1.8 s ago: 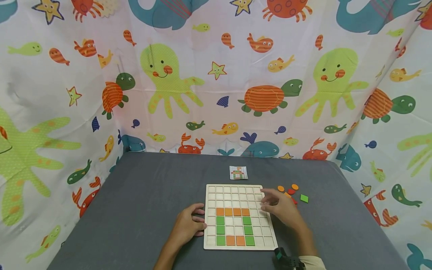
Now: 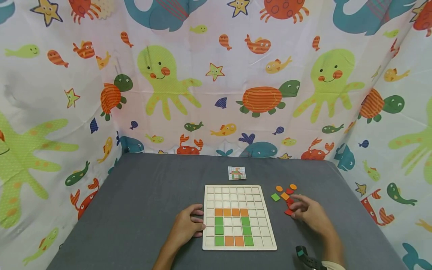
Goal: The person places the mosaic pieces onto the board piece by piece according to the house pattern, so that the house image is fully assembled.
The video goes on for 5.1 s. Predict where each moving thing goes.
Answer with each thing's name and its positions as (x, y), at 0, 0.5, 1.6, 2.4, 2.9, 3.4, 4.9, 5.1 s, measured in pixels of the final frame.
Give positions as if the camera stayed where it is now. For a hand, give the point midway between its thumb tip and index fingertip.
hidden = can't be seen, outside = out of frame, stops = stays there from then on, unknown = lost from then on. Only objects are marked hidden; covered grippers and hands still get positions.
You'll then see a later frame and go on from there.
red quarter-circle tile: (289, 212) (285, 212) (282, 210) (274, 206) (263, 207) (256, 209) (252, 213) (252, 213)
right hand: (292, 205) (284, 204) (282, 202) (273, 198) (262, 200) (255, 203) stops

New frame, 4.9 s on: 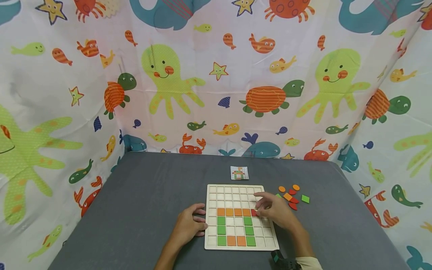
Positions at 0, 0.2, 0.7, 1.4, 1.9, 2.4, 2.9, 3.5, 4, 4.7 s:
red quarter-circle tile: (294, 206) (294, 206) hidden hidden (292, 205) (290, 208) (289, 209) (288, 209) (283, 204) (253, 204)
right hand: (256, 202) (259, 201) (271, 197) (288, 197) (291, 200) (292, 202) (289, 203) (290, 203) (284, 197) (253, 197)

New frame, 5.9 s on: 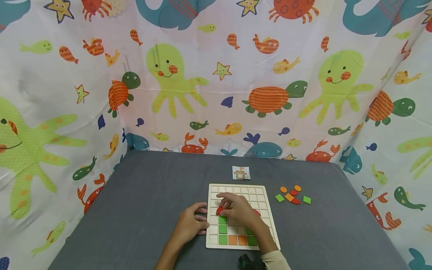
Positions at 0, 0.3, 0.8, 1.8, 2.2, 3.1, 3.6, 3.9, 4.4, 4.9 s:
right hand: (219, 204) (215, 204) (213, 204) (215, 204) (215, 203) (237, 191) (251, 189) (260, 188) (276, 188) (288, 191)

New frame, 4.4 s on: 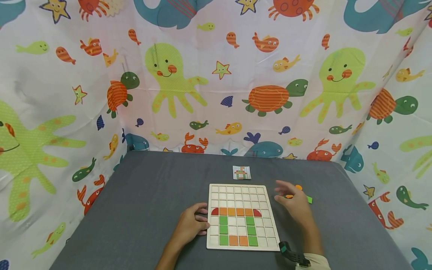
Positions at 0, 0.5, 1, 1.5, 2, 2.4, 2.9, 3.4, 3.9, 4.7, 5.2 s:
red quarter-circle tile: (297, 201) (297, 201) (297, 201) (294, 202) (293, 204) (292, 205) (290, 206) (287, 201) (270, 196) (246, 197) (233, 201)
right hand: (277, 188) (289, 190) (294, 194) (295, 198) (294, 200) (292, 200) (292, 200) (288, 196) (272, 191) (248, 191) (234, 194)

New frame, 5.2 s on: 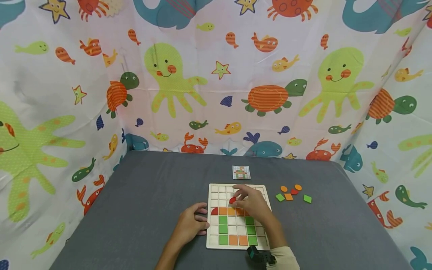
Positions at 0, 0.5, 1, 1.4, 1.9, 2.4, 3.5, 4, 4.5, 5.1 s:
red quarter-circle tile: (232, 200) (226, 203) stops
right hand: (234, 194) (228, 196) (225, 196) (224, 195) (224, 197) (228, 193) (262, 186) (282, 186) (295, 188) (304, 193)

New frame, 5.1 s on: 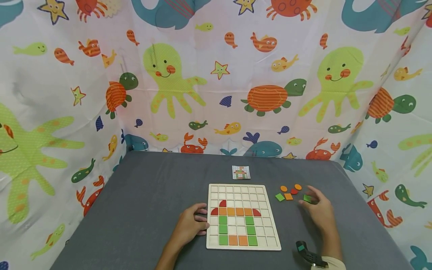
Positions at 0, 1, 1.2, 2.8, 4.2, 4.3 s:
green square tile: (307, 198) (304, 201) (304, 201) (252, 195) (233, 203) (233, 203)
right hand: (304, 192) (306, 197) (306, 196) (255, 190) (234, 197) (234, 197)

